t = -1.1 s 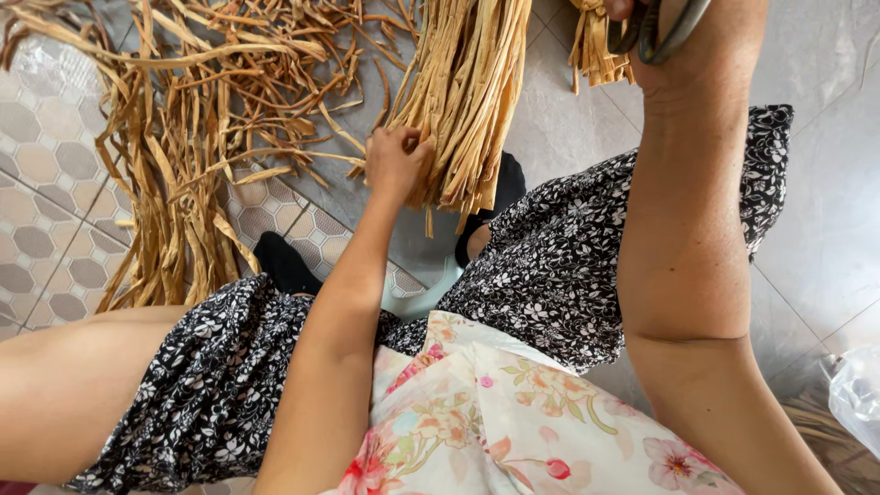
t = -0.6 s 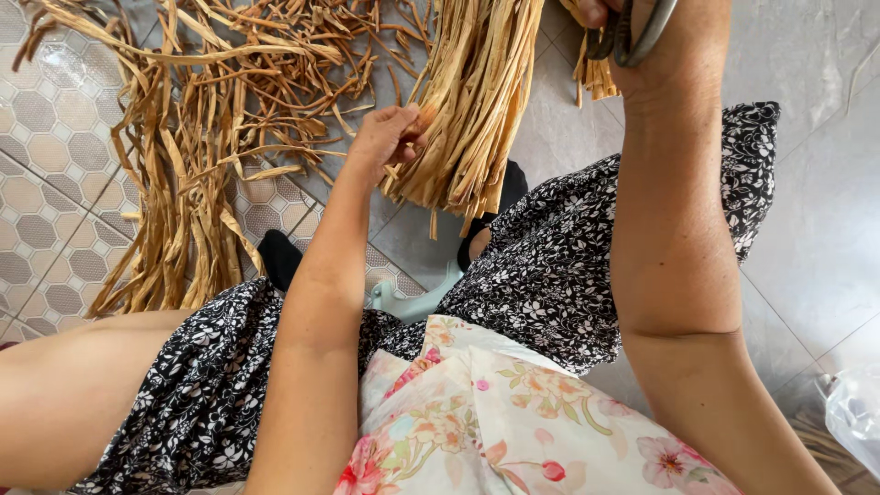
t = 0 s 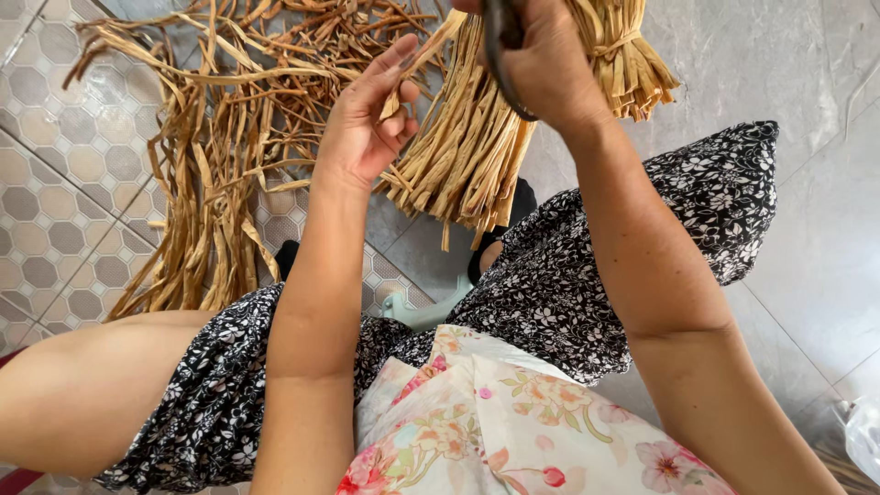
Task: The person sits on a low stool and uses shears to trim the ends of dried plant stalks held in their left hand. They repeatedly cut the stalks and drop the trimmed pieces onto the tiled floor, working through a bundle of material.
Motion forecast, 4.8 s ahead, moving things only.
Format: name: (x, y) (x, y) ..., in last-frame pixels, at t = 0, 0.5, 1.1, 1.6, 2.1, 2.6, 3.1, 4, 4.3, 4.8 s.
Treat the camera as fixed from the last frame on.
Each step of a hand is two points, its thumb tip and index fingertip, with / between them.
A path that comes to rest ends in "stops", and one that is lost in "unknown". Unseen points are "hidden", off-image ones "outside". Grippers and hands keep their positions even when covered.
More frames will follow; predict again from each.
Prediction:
large metal shears: (503, 41) (466, 31) (470, 52) (415, 76) (583, 22) (818, 27) outside outside outside outside
single dried stalk: (419, 58) (394, 62) (326, 20) (337, 19) (204, 12) (257, 24) (257, 24) (257, 24) (257, 24) hidden
left hand: (388, 70)/(410, 42) (349, 85)/(374, 39) (295, 69)/(318, 67) (299, 91)/(285, 65) (170, 58)/(157, 34) (523, 140)/(530, 137) (498, 183)/(511, 177) unknown
right hand: (479, 37)/outside (437, 69)/(439, 1) (443, 119)/(447, 35) (393, 132)/(398, 68) outside outside outside outside outside outside

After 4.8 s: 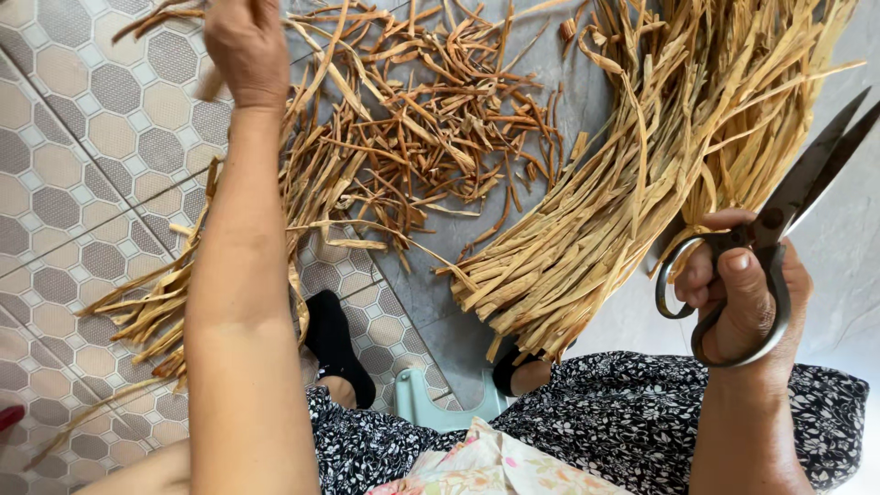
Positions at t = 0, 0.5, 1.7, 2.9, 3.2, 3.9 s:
large metal shears: (767, 231) (749, 237) (707, 295) (508, 332) (494, 322) (589, 276)
small bunch of dried stalks: hidden (313, 48) (324, 157) (372, 318) (440, 317) (460, 295)
left hand: outside/(263, 17) (339, 75)/(306, 83) (304, 90)/(301, 92) (345, 272)/(344, 279) (381, 268)/(402, 268) (508, 282)/(510, 236)
right hand: (737, 253)/(714, 233) (721, 255)/(702, 231) (633, 302)/(657, 280) (468, 364)/(497, 305) (456, 340)/(475, 310) (560, 254)/(571, 243)

